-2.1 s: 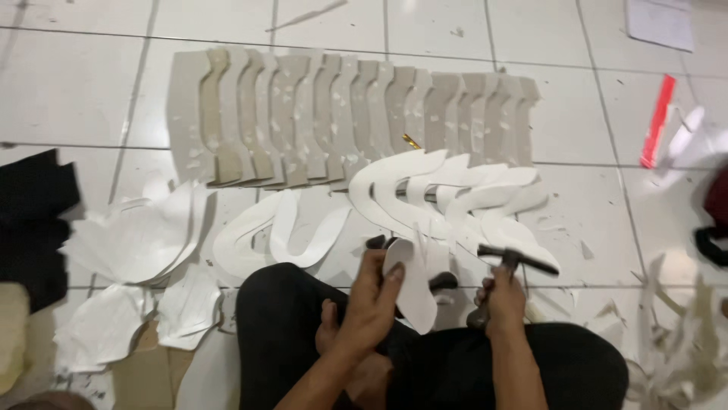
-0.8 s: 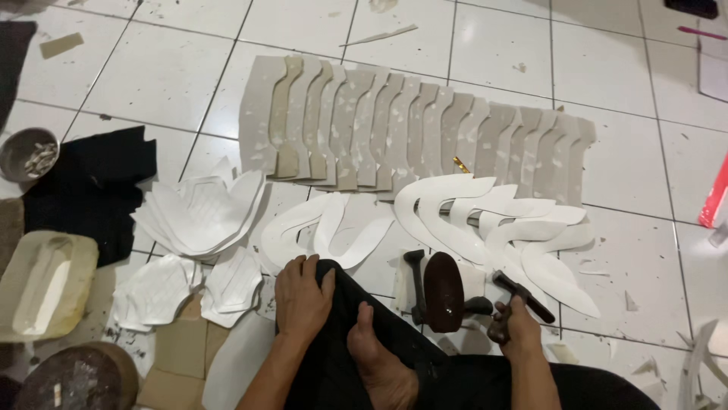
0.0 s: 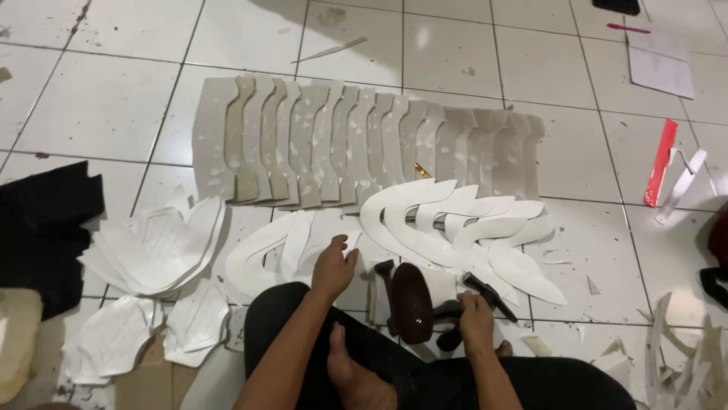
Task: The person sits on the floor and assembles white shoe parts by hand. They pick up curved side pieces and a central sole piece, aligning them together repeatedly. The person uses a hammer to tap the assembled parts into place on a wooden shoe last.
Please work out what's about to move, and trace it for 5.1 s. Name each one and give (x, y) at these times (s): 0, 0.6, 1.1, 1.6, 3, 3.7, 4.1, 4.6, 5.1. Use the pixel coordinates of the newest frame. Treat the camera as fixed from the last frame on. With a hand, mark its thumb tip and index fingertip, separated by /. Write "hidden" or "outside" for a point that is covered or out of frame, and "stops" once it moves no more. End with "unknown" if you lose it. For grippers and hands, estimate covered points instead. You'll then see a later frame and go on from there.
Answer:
white U-shaped side piece: (371, 212) (386, 208) (371, 180) (427, 322) (405, 323) (404, 322) (404, 323) (422, 348) outside
white quilted centre piece: (197, 317) (197, 317) (197, 317) (197, 317) (197, 317) (197, 317) (202, 310) (190, 314) (404, 311)
left hand: (355, 250)/(345, 237) (380, 220)/(376, 218) (378, 185)/(374, 171) (392, 324)/(415, 298) (379, 315)/(374, 288) (202, 326)/(163, 338) (202, 335)/(164, 333) (175, 334)/(155, 325) (400, 288)/(394, 268)
right hand: (469, 292)/(457, 298) (470, 290)/(454, 294) (484, 290)/(483, 285) (455, 301)/(445, 298) (427, 317)/(428, 294) (423, 317)/(425, 292) (425, 316)/(426, 290) (449, 324)/(443, 293) (581, 361)/(552, 338)

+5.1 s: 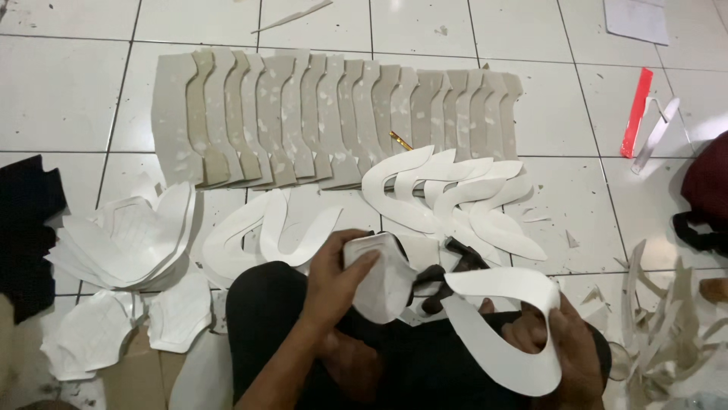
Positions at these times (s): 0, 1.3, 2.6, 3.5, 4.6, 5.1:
white U-shaped side piece: (532, 374) (523, 287) (398, 311) (397, 310) stops
white quilted centre piece: (381, 277) (391, 260) (396, 255) stops
left hand: (374, 253)/(368, 235) (373, 273)/(377, 276) (378, 303)/(376, 288) (377, 303)/(374, 292) (373, 298)/(377, 281) (374, 297)/(376, 279)
right hand: (552, 306)/(525, 288) (524, 282)/(534, 257) (415, 305)/(417, 292) (416, 304)/(416, 293) (413, 299)/(413, 286) (414, 297)/(415, 285)

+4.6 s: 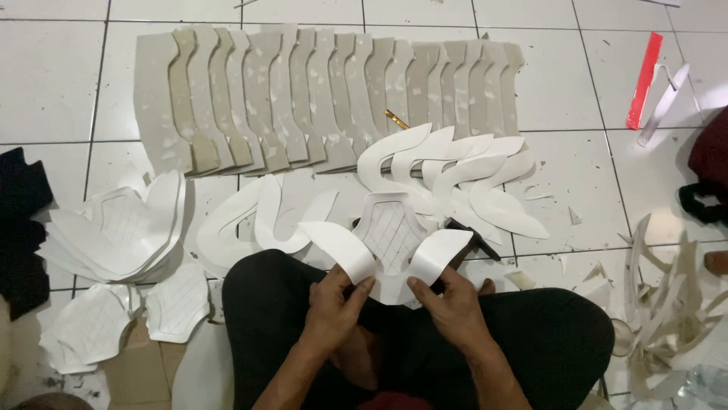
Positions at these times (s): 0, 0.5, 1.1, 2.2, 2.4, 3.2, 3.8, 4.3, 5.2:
left hand: (370, 282)/(374, 264) (371, 280)/(373, 263) (370, 282)/(372, 264) (370, 279)/(370, 265) (369, 278)/(370, 268) (390, 278)/(371, 254) (389, 279)/(371, 255) (389, 280)/(369, 254) (382, 284)/(378, 257)

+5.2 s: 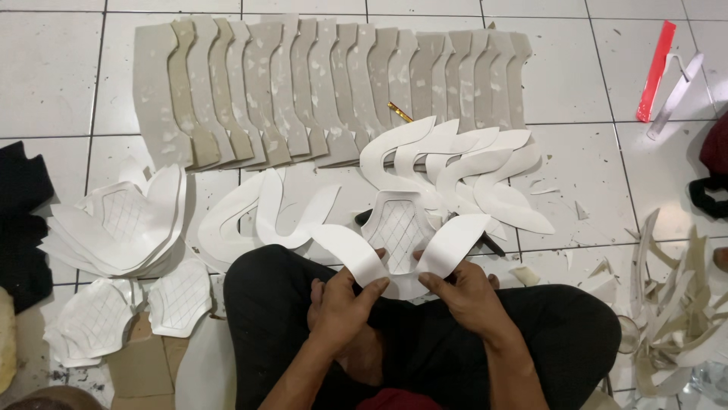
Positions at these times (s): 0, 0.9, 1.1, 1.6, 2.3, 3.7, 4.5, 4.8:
left hand: (385, 280)/(381, 253) (384, 276)/(379, 252) (383, 275)/(379, 252) (381, 275)/(373, 252) (401, 287)/(403, 270) (407, 284)/(409, 261) stops
right hand: (422, 275)/(416, 259) (421, 271)/(414, 259) (419, 271)/(415, 259) (416, 271)/(416, 264) (411, 269)/(418, 262) (428, 249)/(433, 238) (425, 241)/(432, 238) (424, 239)/(429, 219)

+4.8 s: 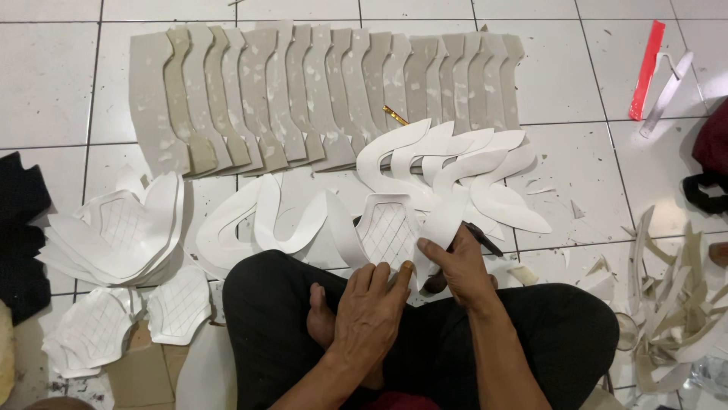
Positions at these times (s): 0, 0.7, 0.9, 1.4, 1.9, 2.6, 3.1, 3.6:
white quilted centre piece: (388, 232) (385, 233) (389, 229) (392, 227) (391, 227) (391, 227) (410, 239) (410, 238)
left hand: (407, 288)/(407, 262) (408, 293)/(404, 264) (360, 270)/(329, 245) (366, 260)/(359, 255) (363, 269)/(355, 257) (361, 245)/(358, 235) (375, 257)/(359, 252) (369, 245)/(365, 237)
right hand: (421, 241)/(426, 221) (410, 244)/(406, 237) (418, 237)/(421, 222) (435, 257)/(432, 251) (389, 292)/(384, 267) (387, 292)/(384, 266) (388, 301)/(384, 259) (382, 298)/(384, 260)

